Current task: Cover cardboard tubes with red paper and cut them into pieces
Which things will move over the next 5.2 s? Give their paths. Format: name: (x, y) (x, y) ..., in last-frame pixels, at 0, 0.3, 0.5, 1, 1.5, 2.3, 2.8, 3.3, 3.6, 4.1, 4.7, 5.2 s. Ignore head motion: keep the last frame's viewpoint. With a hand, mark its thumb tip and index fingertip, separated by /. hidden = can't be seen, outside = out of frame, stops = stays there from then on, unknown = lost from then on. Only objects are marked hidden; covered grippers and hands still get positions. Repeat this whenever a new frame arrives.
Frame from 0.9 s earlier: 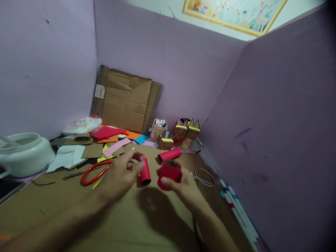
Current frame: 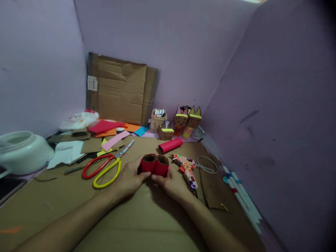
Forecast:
short red cardboard tube: (148, 165) (148, 165) (149, 166) (148, 167) (147, 170) (147, 165) (147, 165) (148, 166) (140, 158) (156, 171) (153, 177) (150, 177)
short red cardboard tube: (162, 166) (161, 169) (161, 168) (161, 169) (160, 172) (160, 169) (160, 168) (161, 170) (148, 169) (175, 162) stops
left hand: (149, 172)/(153, 161) (147, 174)/(153, 160) (148, 176)/(153, 161) (153, 176)/(153, 164) (155, 173)/(155, 171) (151, 176)/(153, 161) (150, 176)/(153, 165) (152, 174)/(149, 167) (142, 166)/(138, 160) (149, 182)/(153, 167) (154, 185)/(158, 171) (153, 183)/(152, 176)
right hand: (151, 177)/(153, 161) (159, 181)/(155, 156) (156, 181)/(152, 159) (157, 179)/(155, 160) (158, 172)/(153, 167) (152, 179)/(155, 165) (153, 179)/(154, 166) (155, 172)/(155, 160) (151, 174)/(155, 158) (149, 180)/(156, 157) (149, 188)/(153, 159) (163, 176)/(163, 154)

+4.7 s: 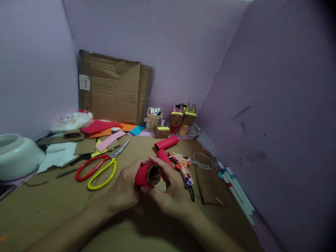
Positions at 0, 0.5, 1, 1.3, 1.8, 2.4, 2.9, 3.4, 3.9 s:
short red cardboard tube: (148, 176) (144, 176) (147, 177) (151, 179) (147, 172) (139, 161) (138, 161) (138, 161) hidden
floral hot glue gun: (182, 163) (182, 163) (182, 163) (182, 163) (182, 163) (182, 158) (193, 142) (177, 158) (177, 159)
left hand: (149, 184)/(154, 169) (148, 182)/(148, 175) (150, 185)/(148, 176) (148, 189)/(155, 172) (149, 182)/(151, 165) (142, 168)/(142, 155) unknown
right hand: (144, 187)/(147, 158) (157, 175)/(158, 153) (151, 192)/(157, 158) (149, 189)/(151, 169) (169, 164)/(172, 156) (184, 167)/(189, 170) (192, 154)/(187, 153) (177, 172)/(174, 166) (177, 174)/(175, 169)

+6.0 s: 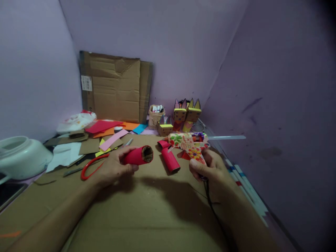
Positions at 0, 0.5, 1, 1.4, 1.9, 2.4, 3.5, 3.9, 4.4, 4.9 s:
short red cardboard tube: hidden (137, 160) (140, 156) (140, 156) (158, 176) (159, 173) (154, 179) stops
floral hot glue gun: (191, 146) (189, 145) (179, 148) (173, 151) (170, 152) stops
right hand: (187, 158)/(187, 157) (183, 153)/(186, 153) (176, 157)/(179, 154) (176, 155)/(177, 155) (143, 190)/(151, 167) (153, 182)/(154, 165) (153, 192)/(150, 165) (152, 191)/(150, 170) (152, 191)/(152, 166) (151, 193)/(152, 173)

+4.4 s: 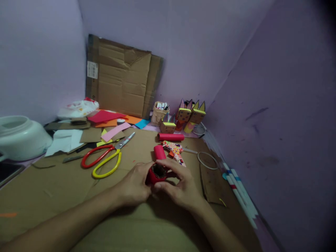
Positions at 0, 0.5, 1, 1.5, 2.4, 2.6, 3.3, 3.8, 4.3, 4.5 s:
short red cardboard tube: (156, 174) (157, 174) (158, 174) (157, 170) (154, 167) (159, 167) (160, 172) (153, 164) (155, 169) (148, 161)
left hand: (163, 187)/(166, 179) (162, 190)/(166, 173) (157, 187)/(165, 173) (145, 178)/(154, 166) (158, 170)/(156, 163) (157, 176)/(155, 159) (158, 187)/(163, 171) (154, 176)/(156, 168) (152, 172)/(160, 168) (145, 164)/(152, 159)
right hand: (154, 185)/(156, 161) (153, 187)/(156, 167) (156, 185)/(160, 168) (156, 180)/(161, 158) (167, 166)/(164, 155) (160, 173)/(165, 158) (152, 184)/(159, 167) (181, 154)/(183, 155) (175, 160)/(171, 146) (179, 152)/(182, 152)

